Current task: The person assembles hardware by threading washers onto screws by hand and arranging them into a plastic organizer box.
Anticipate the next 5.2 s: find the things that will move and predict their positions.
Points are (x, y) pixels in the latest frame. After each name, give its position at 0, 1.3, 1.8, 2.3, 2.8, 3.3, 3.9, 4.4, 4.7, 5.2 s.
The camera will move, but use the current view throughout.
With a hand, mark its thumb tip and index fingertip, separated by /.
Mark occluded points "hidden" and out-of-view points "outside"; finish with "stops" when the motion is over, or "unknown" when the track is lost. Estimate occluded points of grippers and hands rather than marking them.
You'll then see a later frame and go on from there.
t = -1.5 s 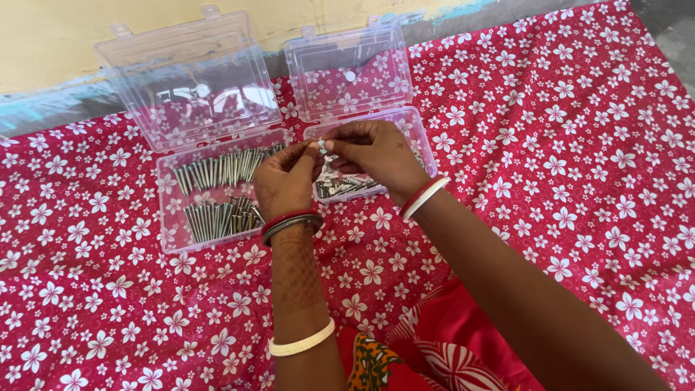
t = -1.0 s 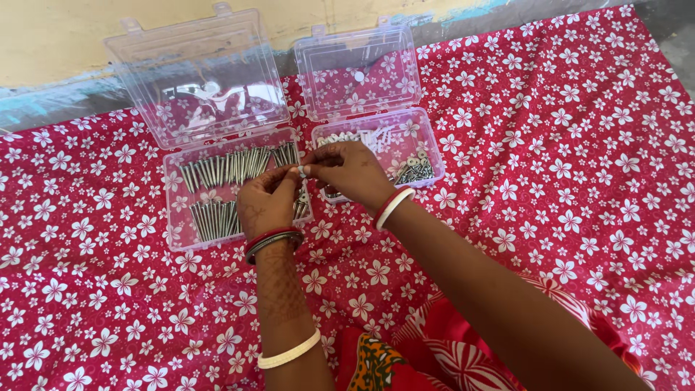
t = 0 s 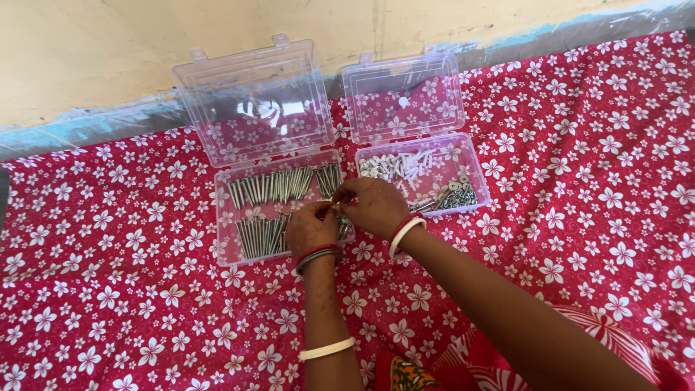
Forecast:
small metal washer: hidden hidden hidden hidden hidden hidden (444, 158) (433, 160) (405, 164) (342, 176)
left hand: (333, 207)/(327, 206) (300, 151)/(354, 149) (386, 128)/(416, 135) (422, 132)/(418, 138) (429, 149)/(443, 162) (435, 154)/(442, 164) (437, 161)/(435, 157) (424, 161)/(420, 161) (395, 165)/(394, 163) (332, 176)/(333, 174)
right hand: (340, 205)/(339, 198) (431, 130)/(386, 136) (504, 124)/(453, 129) (501, 137)/(467, 145) (466, 169)/(463, 164) (456, 175)/(456, 171) (453, 157)/(450, 153) (450, 161)/(440, 156) (421, 166)/(413, 160) (355, 174)/(348, 171)

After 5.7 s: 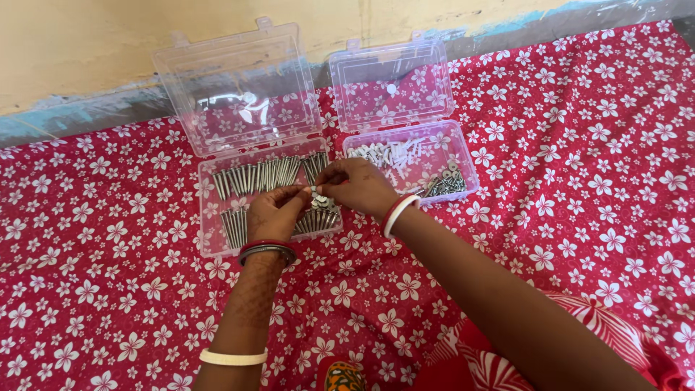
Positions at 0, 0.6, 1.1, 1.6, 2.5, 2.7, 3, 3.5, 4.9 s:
left hand: (307, 192)/(305, 189) (313, 200)/(309, 197) (310, 201)/(307, 192) (230, 166)/(277, 158) (350, 129)/(373, 131) (367, 123)/(389, 131) (393, 121)/(411, 132) (426, 126)/(438, 139) (436, 156)/(436, 164)
right hand: (320, 188)/(320, 183) (325, 199)/(324, 193) (321, 198)/(320, 189) (351, 134)/(322, 146) (497, 109)/(445, 120) (508, 110)/(457, 121) (518, 112)/(470, 124) (465, 148)/(456, 137) (445, 163)/(449, 162)

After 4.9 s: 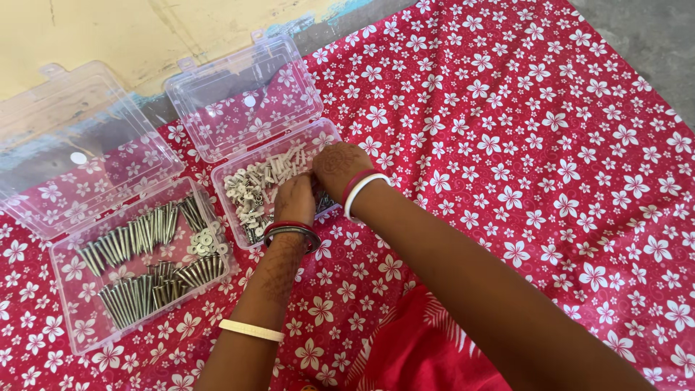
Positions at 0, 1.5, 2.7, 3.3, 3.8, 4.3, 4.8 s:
long steel screw: hidden (311, 171) (108, 265) (92, 300) (103, 301) hidden hidden
left hand: (304, 172)/(315, 177) (308, 176)/(306, 172) (102, 249)/(108, 238) (97, 305)/(92, 300) (109, 302)/(103, 299) (87, 292)/(83, 292) (72, 211)/(139, 184)
right hand: (323, 173)/(328, 170) (314, 164)/(311, 160) (98, 244)/(101, 234) (86, 296)/(84, 293) (96, 299)/(96, 292) (91, 288)/(92, 281) (206, 161)/(198, 172)

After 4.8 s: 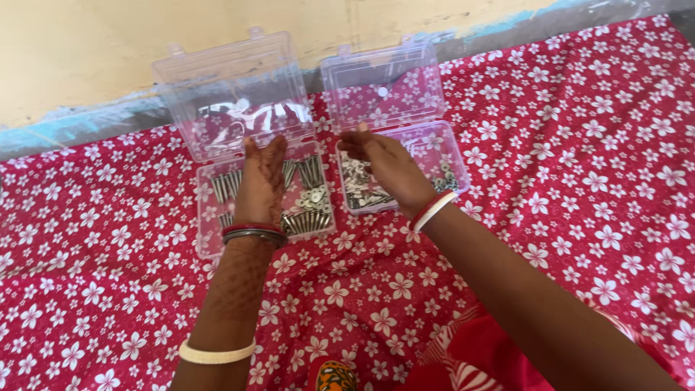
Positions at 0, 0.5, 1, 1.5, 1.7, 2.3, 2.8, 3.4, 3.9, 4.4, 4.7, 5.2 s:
small steel screw: hidden hidden hidden hidden hidden hidden (417, 172) (412, 158) (395, 166) (322, 180) (292, 192) hidden
left hand: (242, 143)/(280, 138) (355, 138)/(378, 145) (401, 152)/(411, 163) (404, 161)/(410, 179) (404, 160)/(411, 177) (404, 162)/(407, 180) (412, 172)/(408, 171) (405, 157)/(406, 155) (389, 165)/(391, 158) (316, 183)/(315, 177) (288, 194)/(287, 189) (279, 207)/(276, 202)
right hand: (364, 127)/(342, 137) (461, 124)/(429, 134) (437, 164)/(431, 159) (432, 174)/(433, 172) (430, 174)/(432, 173) (427, 173)/(430, 173) (422, 166)/(426, 167) (419, 154)/(417, 149) (402, 164)/(401, 156) (325, 177)/(325, 171) (298, 190)/(296, 183) (288, 205)/(291, 199)

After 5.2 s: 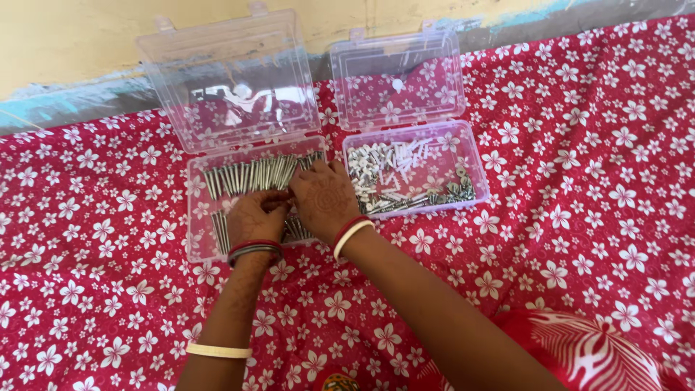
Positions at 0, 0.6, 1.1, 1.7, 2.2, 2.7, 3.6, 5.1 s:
left hand: (287, 201)/(284, 195) (282, 205)/(280, 196) (271, 182)/(270, 179) (293, 142)/(334, 138) (385, 136)/(412, 138) (416, 141)/(433, 154) (430, 153)/(440, 171) (357, 171)/(350, 164)
right hand: (296, 200)/(299, 193) (300, 195)/(298, 195) (280, 185)/(280, 169) (410, 125)/(371, 129) (515, 123)/(460, 124) (469, 158)/(460, 152) (458, 168)/(458, 166) (368, 167)/(365, 164)

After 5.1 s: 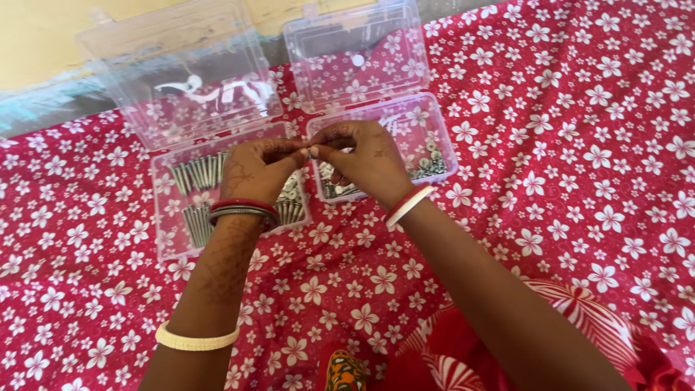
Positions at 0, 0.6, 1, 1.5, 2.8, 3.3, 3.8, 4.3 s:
small steel screw: (307, 150) (252, 185) (253, 191) hidden hidden hidden hidden hidden
left hand: (306, 156)/(300, 149) (250, 185)/(247, 182) (250, 190)/(248, 189) (250, 194)/(247, 189) (286, 129)/(324, 122) (357, 124)/(391, 130) (377, 131)/(399, 153) (374, 134)/(377, 158)
right hand: (316, 151)/(316, 148) (255, 184)/(255, 174) (257, 192)/(257, 183) (258, 192)/(263, 186) (417, 97)/(377, 103) (414, 125)/(404, 127) (404, 154)/(405, 153) (403, 154)/(410, 154)

